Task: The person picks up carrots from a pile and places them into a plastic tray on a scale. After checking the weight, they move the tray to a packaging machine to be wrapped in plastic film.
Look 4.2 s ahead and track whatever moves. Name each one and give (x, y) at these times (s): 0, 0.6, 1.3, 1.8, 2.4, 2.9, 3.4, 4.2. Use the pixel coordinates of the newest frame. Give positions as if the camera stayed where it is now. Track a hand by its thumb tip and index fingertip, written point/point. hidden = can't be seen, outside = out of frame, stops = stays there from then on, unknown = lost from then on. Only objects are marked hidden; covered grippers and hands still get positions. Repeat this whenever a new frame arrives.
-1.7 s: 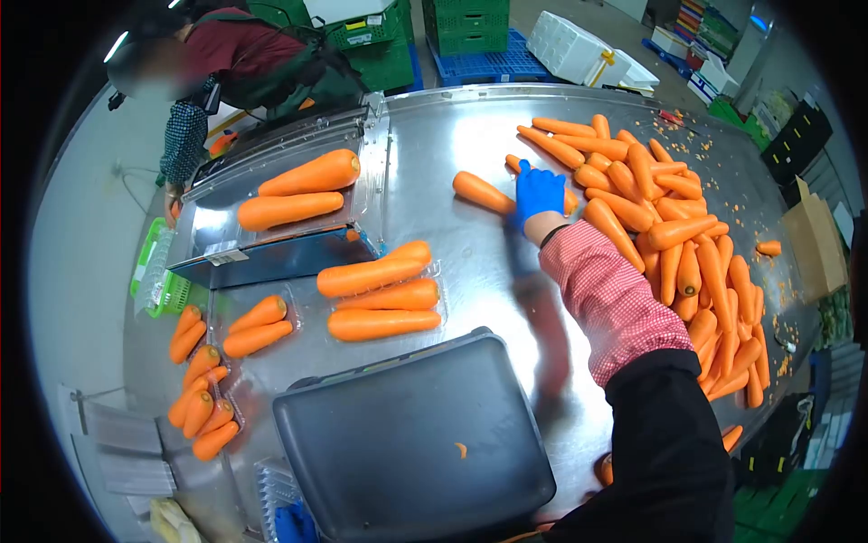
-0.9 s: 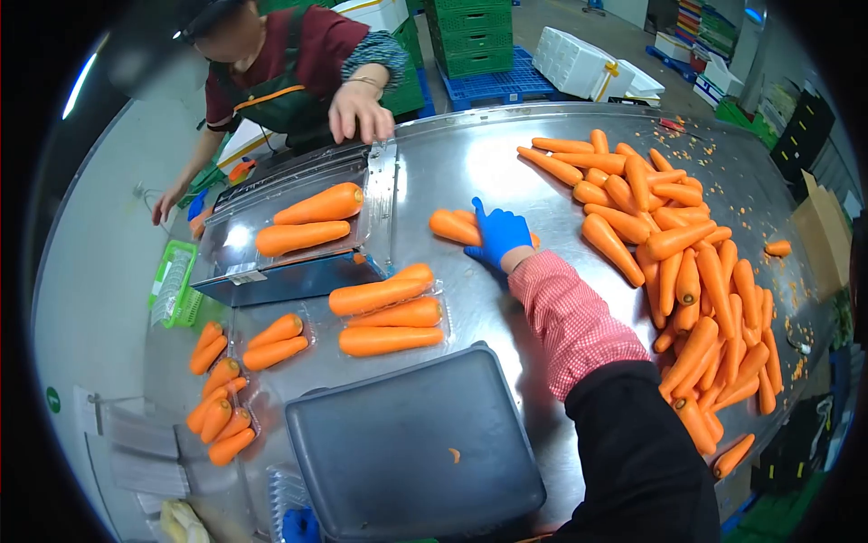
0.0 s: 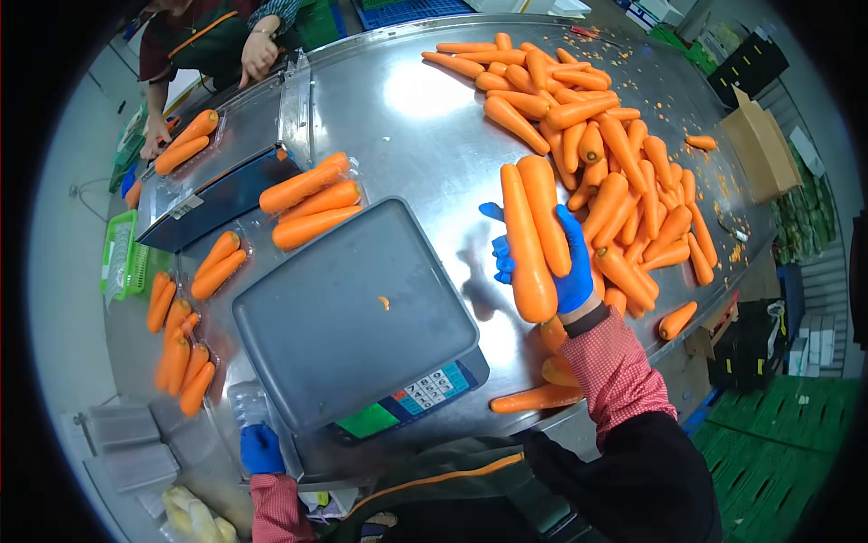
carrot: (544, 213) (530, 217) (336, 339) (347, 339) (247, 226) (218, 145) stops
carrot: (526, 244) (514, 253) (346, 308) (365, 305) (259, 192) (248, 103) stops
clear plastic tray: (252, 410) (323, 329) (314, 353) (342, 333) (248, 213) (231, 129) stops
carrot: hidden hidden hidden hidden hidden hidden (610, 195) (516, 241)
clear plastic tray: hidden hidden hidden hidden hidden hidden (257, 418) (241, 390)
left hand: (262, 428)/(260, 433) (326, 373)/(334, 347) (350, 405)/(347, 384) (296, 373)/(289, 354) (209, 265)/(214, 255) (204, 229)/(204, 218) (283, 430)/(277, 432) (252, 422)/(248, 420)
right hand: (566, 208)/(495, 212) (541, 205)/(480, 224) (349, 349)/(323, 281) (441, 287)/(441, 258) (326, 174)/(327, 163) (321, 184)/(324, 142) (586, 213)/(634, 189) (529, 290)/(538, 219)

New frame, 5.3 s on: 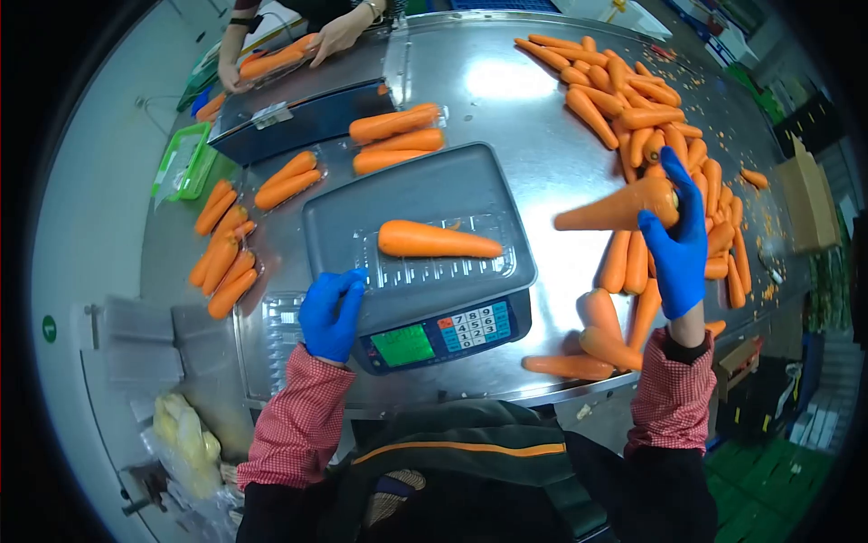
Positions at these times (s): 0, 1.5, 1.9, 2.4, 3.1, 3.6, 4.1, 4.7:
carrot: (437, 240) (437, 240) (437, 240) (418, 191) (347, 58) (347, 58) (347, 58) hidden
carrot: (624, 208) (438, 261) (432, 261) (412, 222) (343, 71) stops
clear plastic tray: (437, 251) (429, 246) (422, 249) (408, 211) (344, 66) stops
carrot: (612, 349) (612, 349) (612, 349) (612, 349) (612, 349) (612, 349) (621, 342) (468, 235)
clear plastic tray: hidden hidden hidden hidden hidden (291, 322) (293, 326) (455, 248)
left hand: (359, 287)/(357, 273) (358, 215)/(368, 204) (263, 260)/(271, 248) (338, 241)/(339, 227) (290, 159)/(288, 146) (307, 352)/(301, 352) (294, 345)/(290, 352) (454, 295)/(458, 284)
right hand: (641, 212)/(662, 163) (498, 260)/(497, 242) (529, 241)/(526, 228) (483, 214)/(486, 213) (420, 85)/(424, 83) (633, 285)/(641, 283) (624, 336)/(616, 333) (460, 254)/(458, 200)

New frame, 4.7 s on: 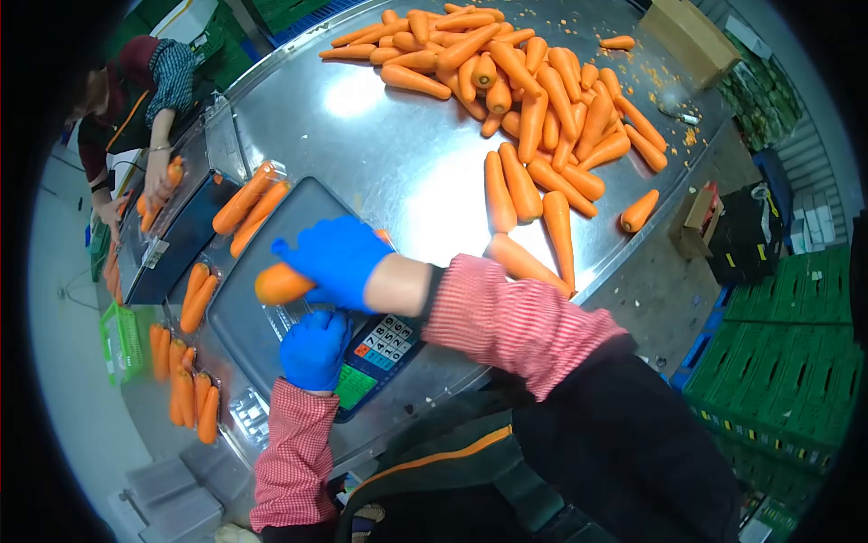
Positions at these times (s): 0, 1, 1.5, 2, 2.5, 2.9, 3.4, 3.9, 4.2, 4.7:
carrot: (315, 271) (315, 326) (315, 326) (315, 326) (323, 326) (328, 321) (254, 301) (155, 190) stops
carrot: hidden (369, 288) (296, 301) (297, 295) (297, 295) (297, 295) (258, 269) (183, 166) (183, 166) hidden
clear plastic tray: (315, 288) (296, 316) (287, 329) (297, 315) (304, 311) (299, 314) (228, 293) (154, 184) stops
left hand: (343, 326)/(339, 315) (256, 382)/(247, 370) (258, 398)/(253, 386) (287, 365)/(276, 349) (288, 365)/(276, 349) (284, 363)/(276, 345) (230, 337)/(227, 322) (165, 236)/(169, 230) (199, 334)/(191, 323) (281, 430)/(281, 436)
right hand: (314, 293)/(287, 249) (376, 313)/(337, 273) (300, 273)/(282, 252) (346, 270)/(347, 250) (339, 287)/(351, 283) (373, 267)/(385, 263) (317, 235)/(322, 222) (213, 150)/(224, 131) (316, 174)/(316, 143) (552, 241)/(577, 217)

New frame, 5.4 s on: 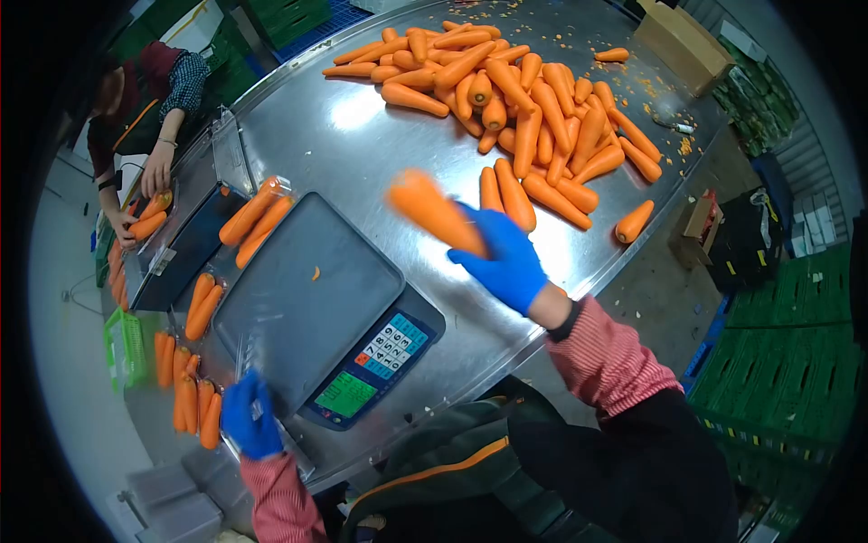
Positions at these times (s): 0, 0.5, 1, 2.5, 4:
carrot: (439, 214) (330, 300) (324, 298) (318, 332) (318, 332)
carrot: (490, 194) (490, 194) (474, 197) (305, 304) (305, 304)
clear plastic tray: (260, 346) (326, 290) (308, 294) (298, 325) (188, 178)
carrot: (514, 195) (514, 195) (514, 195) (514, 195) (500, 178)
left hand: (261, 388)/(251, 372) (340, 343)/(334, 324) (298, 329)/(276, 297) (276, 374)/(268, 364) (289, 442)/(282, 444)
right hand: (452, 256)/(462, 205) (394, 241)/(412, 192) (481, 214)/(491, 194) (351, 278)/(353, 252) (504, 192)/(510, 173)

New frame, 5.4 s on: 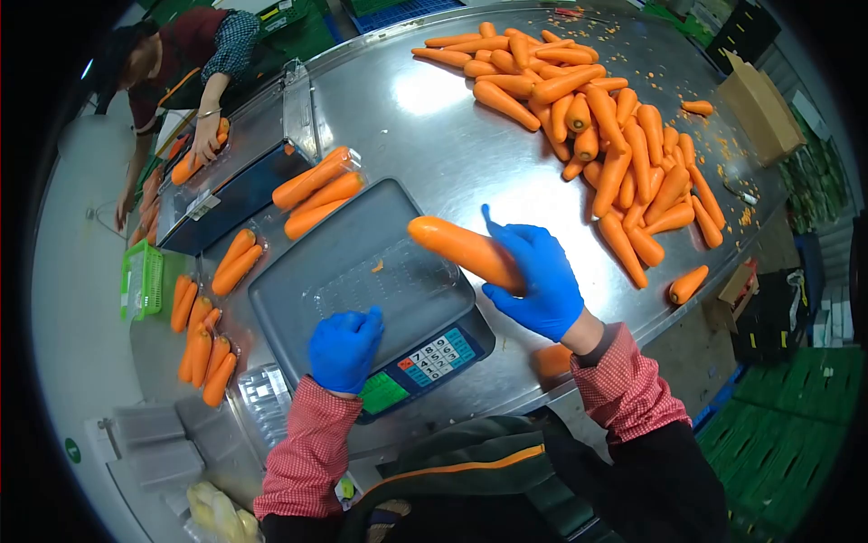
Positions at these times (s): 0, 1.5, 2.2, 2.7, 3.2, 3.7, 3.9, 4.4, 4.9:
carrot: (468, 252) (372, 296) (383, 299) (393, 317) (379, 327) (384, 320) (376, 324) (252, 171) (236, 163)
carrot: hidden (324, 286) (324, 318) (324, 318) (324, 318) (324, 318) (314, 318) (224, 175) (214, 162)
clear plastic tray: (373, 288) (360, 305) (365, 296) (372, 304) (371, 304) (368, 308) (363, 309) (260, 169) (203, 150)
left hand: (376, 326)/(377, 316) (322, 380)/(316, 367) (301, 352)/(296, 341) (306, 351)/(300, 341) (308, 352)/(303, 344) (318, 354)/(300, 331) (310, 350)/(300, 329) (215, 217)/(216, 214) (229, 295)/(223, 284)
right hand: (495, 286)/(492, 223) (358, 271)/(347, 246) (415, 296)/(405, 240) (421, 325)/(402, 278) (422, 326)/(376, 296) (439, 293)/(441, 254) (430, 295)/(432, 266) (290, 135)/(293, 125) (413, 169)/(412, 150)

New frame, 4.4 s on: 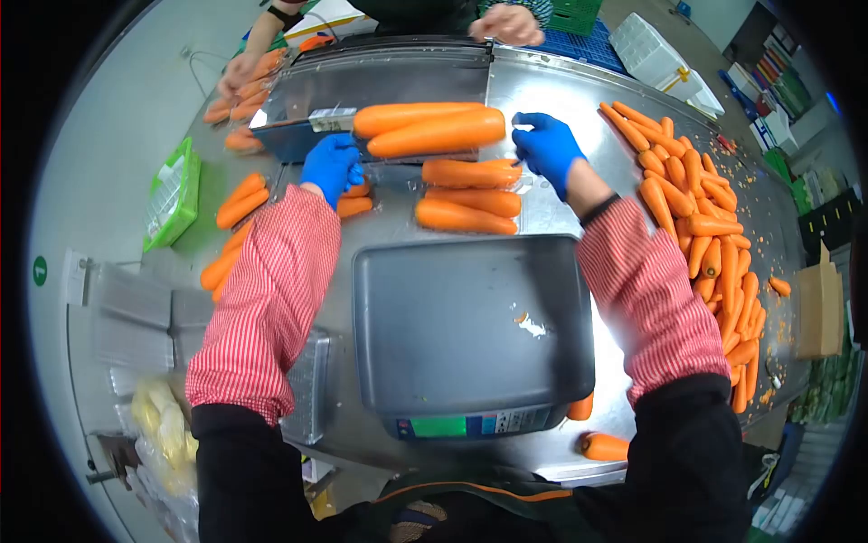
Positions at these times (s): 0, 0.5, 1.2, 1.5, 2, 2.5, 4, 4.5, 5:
carrot: (439, 133) (427, 111) (409, 80) (409, 80) hidden hidden hidden hidden hidden
carrot: (414, 117) (407, 93) (400, 63) (400, 63) hidden hidden hidden hidden hidden
clear plastic tray: (429, 129) (369, 65) (369, 65) (369, 65) hidden hidden hidden hidden hidden
carrot: (694, 380) (694, 380) (675, 383) (659, 398) (653, 372) (516, 354) (516, 354) (472, 193) (452, 80)
carrot: (580, 405) (580, 405) (580, 405) (580, 405) (580, 405) (580, 405) (580, 405) (460, 160) (443, 64)
clear plastic tray: hidden hidden (303, 367) (307, 371) (475, 383) (537, 372) (495, 360) (461, 180) (448, 74)
left hand: (356, 148)/(355, 144) (323, 242)/(319, 223) (307, 391)/(304, 397) (305, 393)/(302, 397) (417, 397)/(429, 380) (500, 387)/(510, 372) (410, 377)/(401, 357) (373, 204)/(372, 192) (365, 130)/(355, 122)
right hand: (511, 130)/(511, 119) (606, 250)/(608, 228) (674, 397)/(668, 398) (678, 423)/(647, 402) (675, 412)/(648, 376) (620, 340)/(645, 306) (571, 350)/(578, 334) (549, 191)/(548, 192) (507, 129)/(515, 119)

